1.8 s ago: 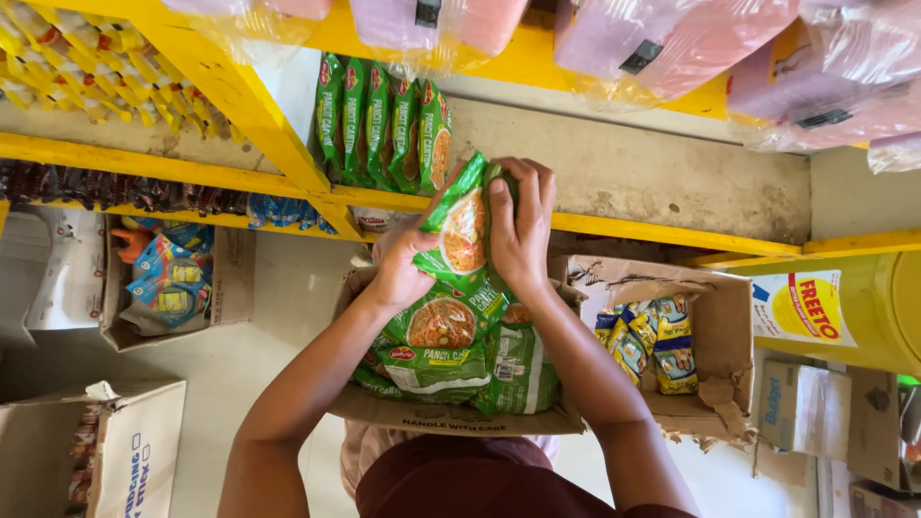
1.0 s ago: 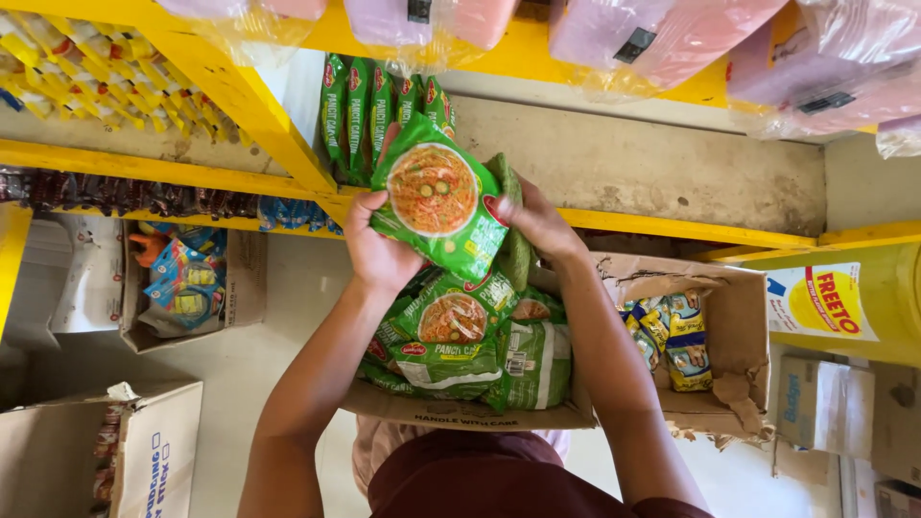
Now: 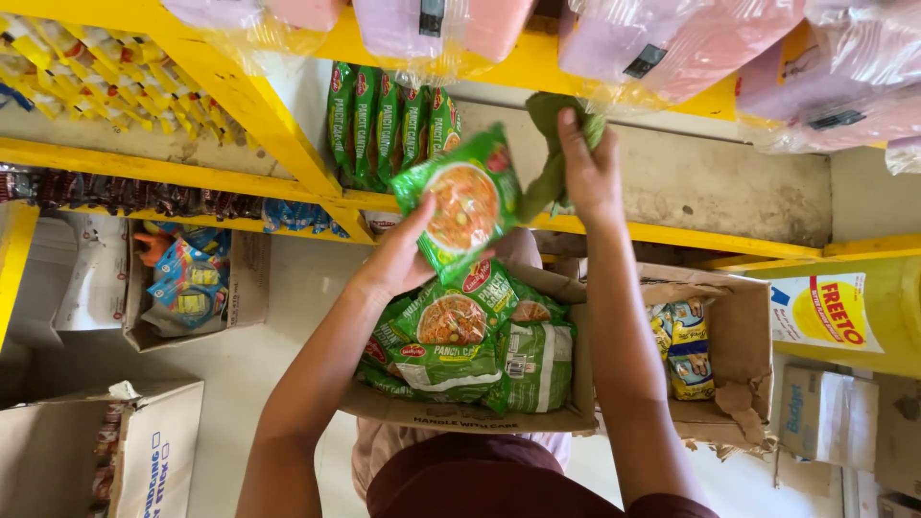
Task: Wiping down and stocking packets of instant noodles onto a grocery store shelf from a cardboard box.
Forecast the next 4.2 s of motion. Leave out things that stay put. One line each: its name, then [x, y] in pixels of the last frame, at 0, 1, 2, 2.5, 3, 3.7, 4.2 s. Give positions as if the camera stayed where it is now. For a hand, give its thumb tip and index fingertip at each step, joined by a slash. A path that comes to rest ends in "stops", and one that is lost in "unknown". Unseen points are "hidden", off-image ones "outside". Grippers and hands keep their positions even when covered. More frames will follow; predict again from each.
green Pancit Canton noodle packet: [458, 203] [444, 188] [438, 194] [419, 180] [425, 178] [425, 180] [421, 170]
olive green cleaning cloth: [557, 148] [537, 163] [473, 149] [461, 173] [468, 171] [461, 159] [416, 186]
left hand: [435, 189]/[483, 186] [415, 177]/[465, 172] [393, 189]/[456, 173] [374, 172]/[435, 153] [382, 167]/[435, 153] [376, 173]/[428, 154] [370, 186]/[425, 160]
right hand: [565, 114]/[560, 134] [586, 115]/[567, 129] [474, 166]/[464, 126] [467, 194]/[467, 148] [488, 183]/[481, 141] [448, 209]/[446, 154] [420, 236]/[403, 188]

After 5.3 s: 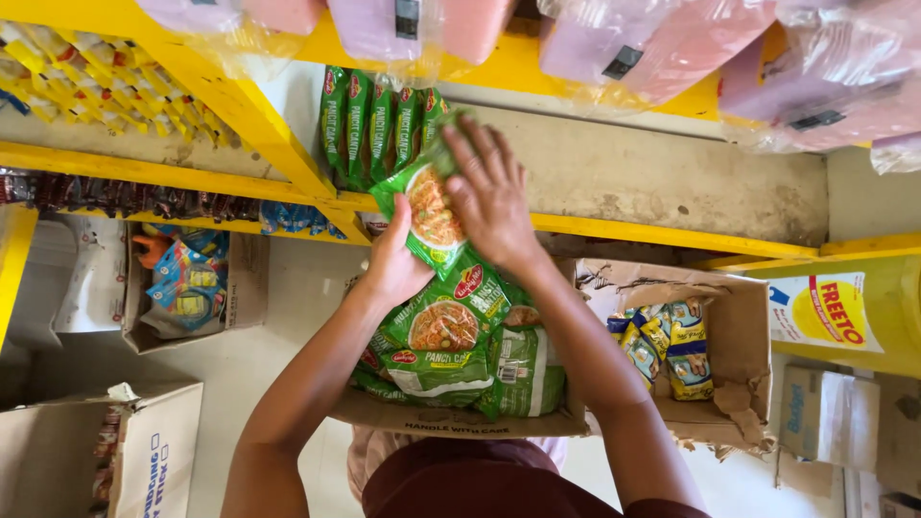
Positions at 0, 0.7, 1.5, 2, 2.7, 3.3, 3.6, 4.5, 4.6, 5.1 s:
green Pancit Canton noodle packet: [432, 204] [452, 201] [441, 203] [453, 200] [431, 207] [447, 219] [454, 195] [438, 217] [444, 212] [442, 210]
olive green cleaning cloth: [449, 144] [519, 194] [443, 197] [448, 195] [454, 183] [472, 164] [431, 209] [453, 181] [480, 159] [477, 165]
left hand: [393, 189]/[455, 180] [407, 184]/[465, 180] [425, 252]/[437, 226] [452, 247]/[451, 217] [384, 192]/[435, 186] [398, 202]/[461, 203] [395, 194]/[462, 199] [383, 196]/[457, 192] [392, 198]/[466, 193] [388, 192]/[460, 185]
right hand: [449, 180]/[439, 128] [514, 143]/[492, 142] [423, 247]/[405, 208] [430, 247]/[414, 202] [438, 225]/[430, 184] [472, 185]/[467, 145] [418, 245]/[412, 201] [442, 207]/[443, 163] [484, 172]/[485, 134] [479, 178]/[477, 143]

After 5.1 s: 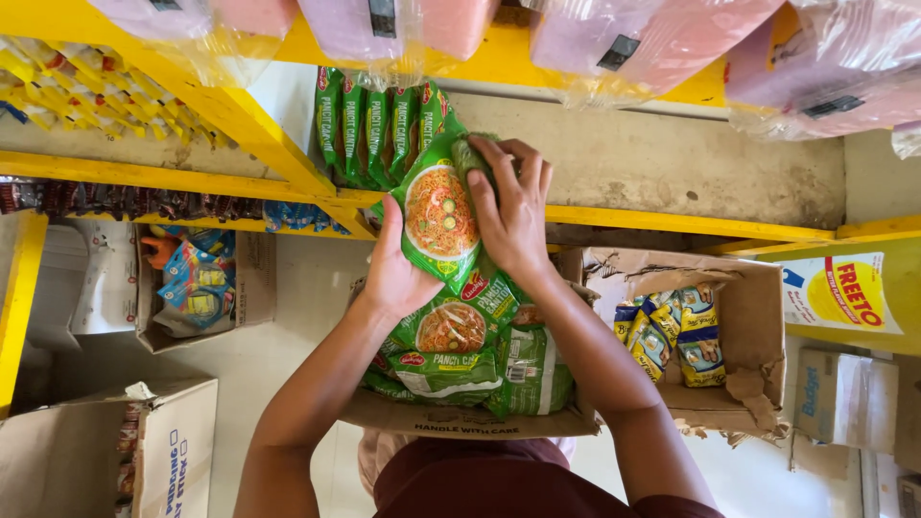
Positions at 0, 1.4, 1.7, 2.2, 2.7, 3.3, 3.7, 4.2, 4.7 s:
green Pancit Canton noodle packet: [440, 206] [418, 181] [447, 206] [437, 180] [424, 205] [424, 210] [427, 213] [440, 205] [467, 206]
olive green cleaning cloth: [473, 158] [405, 269] [511, 200] [405, 190] [456, 154] [424, 168] [431, 167] [470, 164] [530, 183]
left hand: [383, 190]/[458, 179] [338, 184]/[407, 169] [388, 183]/[463, 171] [370, 197]/[415, 180] [365, 189]/[436, 174] [374, 189]/[445, 179] [375, 191]/[441, 177] [390, 186]/[458, 179] [390, 199]/[445, 172]
right hand: [475, 172]/[472, 135] [413, 279]/[402, 271] [553, 157]/[542, 136] [405, 244]/[387, 199] [462, 189]/[453, 140] [424, 220]/[416, 166] [435, 220]/[420, 172] [470, 170]/[470, 122] [526, 138]/[511, 148]

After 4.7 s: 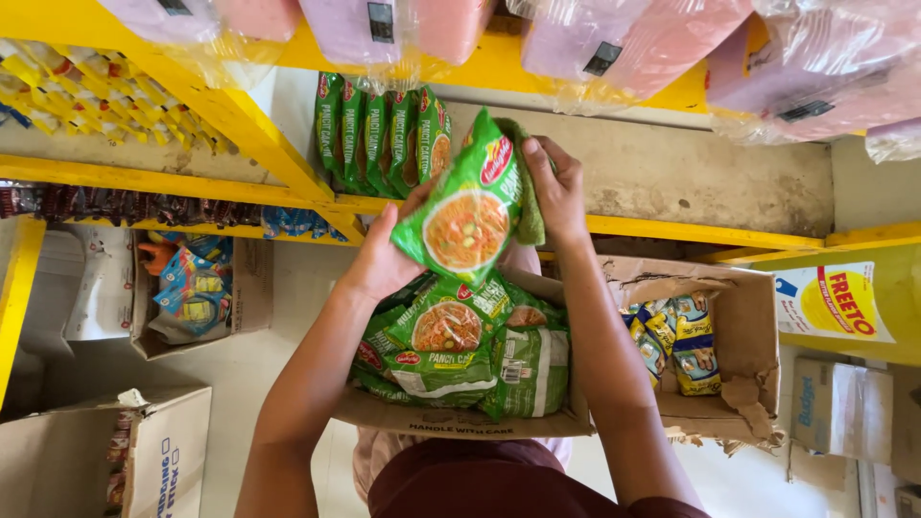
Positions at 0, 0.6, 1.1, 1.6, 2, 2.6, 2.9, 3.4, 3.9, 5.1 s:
green Pancit Canton noodle packet: [463, 209] [458, 225] [448, 235] [454, 294] [454, 289] [460, 293] [457, 291] [450, 268] [444, 286] [429, 282]
olive green cleaning cloth: [525, 187] [550, 155] [459, 156] [443, 220] [436, 253] [442, 264] [448, 217] [452, 191] [451, 226] [431, 252]
left hand: [388, 201]/[442, 176] [426, 204]/[458, 209] [423, 174]/[463, 178] [401, 223]/[450, 226] [394, 252]/[441, 237] [397, 260]/[452, 245] [396, 254]/[456, 240] [384, 237]/[458, 222] [384, 242]/[458, 244] [360, 247]/[436, 259]
right hand: [522, 143]/[507, 153] [587, 137]/[569, 133] [452, 188]/[450, 149] [436, 248]/[433, 215] [432, 269]/[431, 254] [439, 283]/[436, 268] [446, 246]/[444, 212] [455, 207]/[455, 172] [452, 248]/[450, 232] [434, 282]/[419, 268]

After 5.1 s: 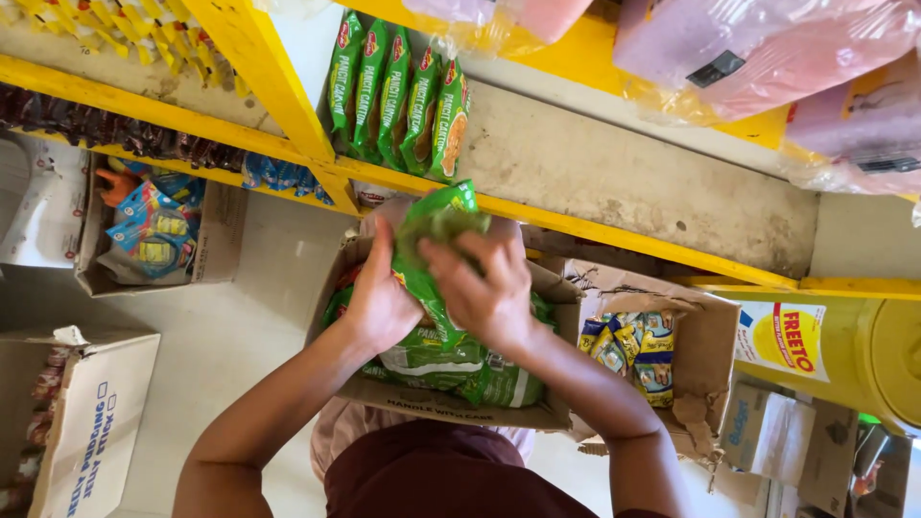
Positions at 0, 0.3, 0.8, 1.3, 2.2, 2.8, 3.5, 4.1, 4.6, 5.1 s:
green Pancit Canton noodle packet: [435, 262] [446, 272] [447, 273] [450, 264] [443, 260] [448, 268] [425, 260] [413, 240] [418, 238] [418, 230]
olive green cleaning cloth: [439, 230] [455, 194] [460, 209] [455, 186] [450, 228] [502, 239] [456, 205] [446, 215] [465, 221] [456, 201]
left hand: [365, 211]/[446, 238] [385, 225]/[468, 230] [380, 222]/[471, 239] [390, 215]/[466, 212] [378, 206]/[470, 226] [399, 227]/[466, 205] [391, 191]/[460, 191] [364, 195]/[424, 193] [367, 194]/[410, 195] [362, 195]/[417, 187]
right hand: [436, 262]/[423, 245] [455, 215]/[452, 191] [449, 235]/[447, 203] [461, 201]/[451, 175] [444, 252]/[443, 228] [492, 210]/[486, 198] [441, 237]/[446, 204] [433, 248]/[432, 218] [455, 219]/[458, 183] [437, 228]/[442, 194]

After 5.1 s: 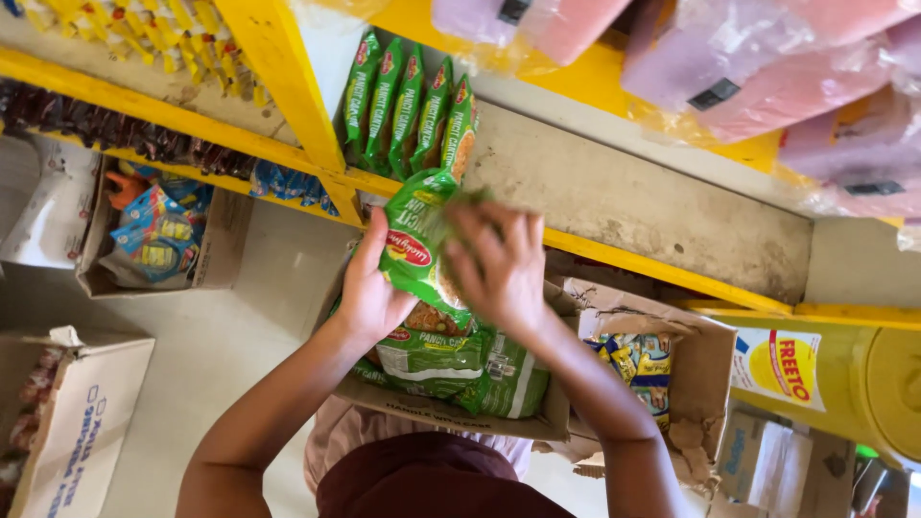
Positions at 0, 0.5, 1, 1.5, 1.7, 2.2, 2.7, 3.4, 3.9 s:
green Pancit Canton noodle packet: [426, 242] [434, 250] [450, 201] [431, 223] [436, 221] [420, 217] [411, 212] [426, 225] [426, 225]
olive green cleaning cloth: [463, 216] [502, 255] [503, 216] [515, 239] [545, 191] [425, 258] [417, 255] [449, 222] [435, 234]
left hand: [374, 207]/[426, 201] [374, 204]/[423, 203] [394, 198]/[458, 200] [419, 238]/[458, 215] [426, 246]/[457, 231] [344, 219]/[449, 220] [316, 220]/[416, 188] [412, 237]/[467, 236] [382, 238]/[448, 257]
right hand: [444, 241]/[450, 209] [475, 279]/[466, 219] [492, 235]/[500, 191] [525, 244]/[500, 191] [544, 181]/[539, 172] [407, 296]/[397, 255] [393, 290]/[384, 256] [434, 208]/[433, 183] [416, 263]/[429, 232]

